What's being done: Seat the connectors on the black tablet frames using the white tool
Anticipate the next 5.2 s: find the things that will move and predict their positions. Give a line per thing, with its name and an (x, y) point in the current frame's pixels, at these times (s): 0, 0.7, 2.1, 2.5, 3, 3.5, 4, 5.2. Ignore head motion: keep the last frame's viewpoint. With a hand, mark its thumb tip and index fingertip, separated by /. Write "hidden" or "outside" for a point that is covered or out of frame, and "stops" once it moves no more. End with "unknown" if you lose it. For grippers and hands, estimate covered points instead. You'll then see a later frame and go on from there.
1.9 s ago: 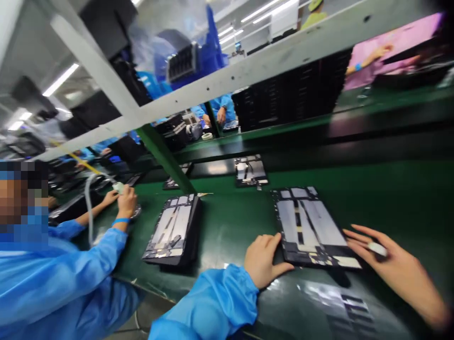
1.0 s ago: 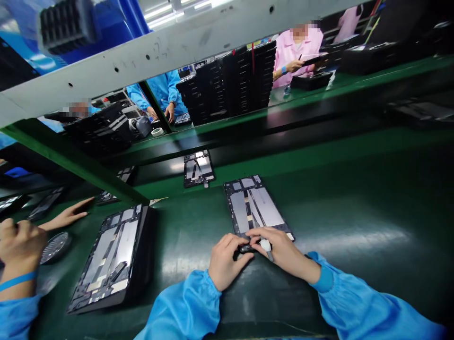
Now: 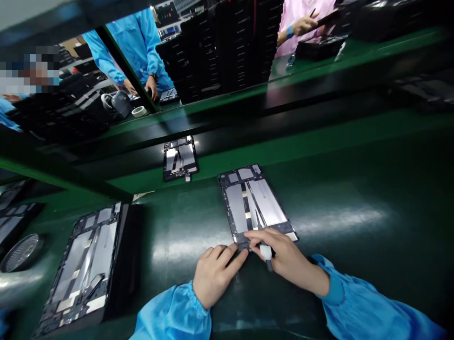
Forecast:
black and white tweezers tool: (267, 254) (285, 257) (281, 260) (285, 256) (283, 266) (275, 262) (253, 221) (251, 220)
left hand: (236, 261)/(246, 250) (238, 261)/(248, 249) (237, 260)/(247, 252) (253, 291)/(264, 279) (257, 302)/(270, 295) (256, 300)/(271, 295) (240, 263)/(245, 257) (239, 262)/(244, 255)
right hand: (255, 246)/(242, 237) (269, 253)/(260, 249) (267, 259)/(258, 256) (266, 257)/(262, 256) (270, 267)/(274, 270) (263, 265)/(270, 270) (240, 231)/(250, 231) (237, 230)/(246, 233)

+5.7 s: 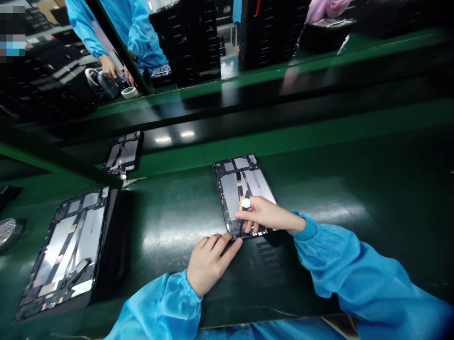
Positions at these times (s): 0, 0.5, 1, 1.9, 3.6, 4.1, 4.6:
black and white tweezers tool: (245, 208) (269, 213) (269, 214) (269, 214) (254, 219) (253, 224) (276, 215)
left hand: (229, 250)/(240, 239) (229, 247)/(239, 239) (228, 247)/(241, 238) (235, 244)/(248, 232) unknown
right hand: (230, 217)/(239, 219) (256, 215)/(262, 220) (255, 215)/(261, 220) (256, 215)/(262, 220) (252, 221)/(236, 212) (250, 232)/(234, 221) (264, 214)/(263, 196)

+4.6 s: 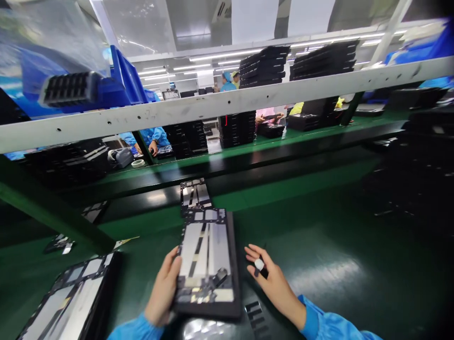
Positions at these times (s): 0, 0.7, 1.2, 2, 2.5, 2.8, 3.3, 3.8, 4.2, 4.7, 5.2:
black tablet frame: (206, 262) (232, 251) stops
black and white tweezers tool: (260, 266) (276, 273) (258, 283) (242, 289) (237, 293) (238, 288) (260, 294) (264, 289) (258, 295) (262, 292) (259, 315)
left hand: (185, 250)/(189, 243) (216, 304)/(213, 271) (221, 285)/(222, 282) (224, 295)/(226, 299) (216, 308)/(223, 296) (214, 310)/(224, 298) (217, 311)/(226, 296) (216, 311)/(226, 297) (214, 314)/(224, 300) (221, 326)/(229, 310) outside
right hand: (249, 266)/(247, 247) (265, 286)/(259, 259) (248, 278)/(240, 265) (231, 290)/(225, 284) (238, 293)/(220, 281) (238, 292)/(221, 279) (246, 289)/(236, 282) (248, 285)/(248, 289) (245, 293)/(240, 291) (243, 295)/(243, 300) (247, 324)/(254, 328)

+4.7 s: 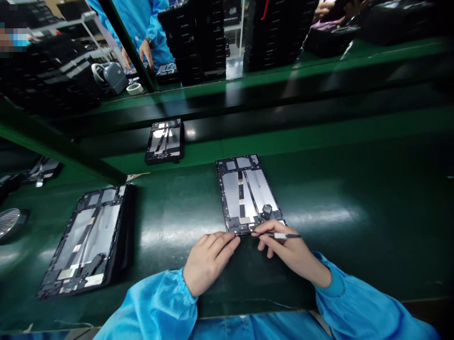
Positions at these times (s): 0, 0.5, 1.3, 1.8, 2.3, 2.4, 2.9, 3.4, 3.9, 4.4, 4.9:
black and white tweezers tool: (278, 235) (269, 250) (247, 204) (247, 205) (247, 206) (247, 206) (268, 207) stops
left hand: (232, 253)/(241, 243) (248, 280)/(260, 273) (227, 243)/(233, 235) (227, 242)/(233, 235) (227, 242)/(233, 235) (226, 242)/(233, 235) (225, 239)/(237, 233) (227, 239)/(237, 234) (227, 240)/(237, 234) (226, 240)/(238, 234) (226, 239)/(241, 232)
right hand: (258, 236)/(256, 237) (257, 254)/(263, 257) (232, 212)/(240, 214) (232, 214)/(240, 216) (233, 213)/(240, 216) (234, 213)/(240, 216) (253, 208)/(258, 213) stops

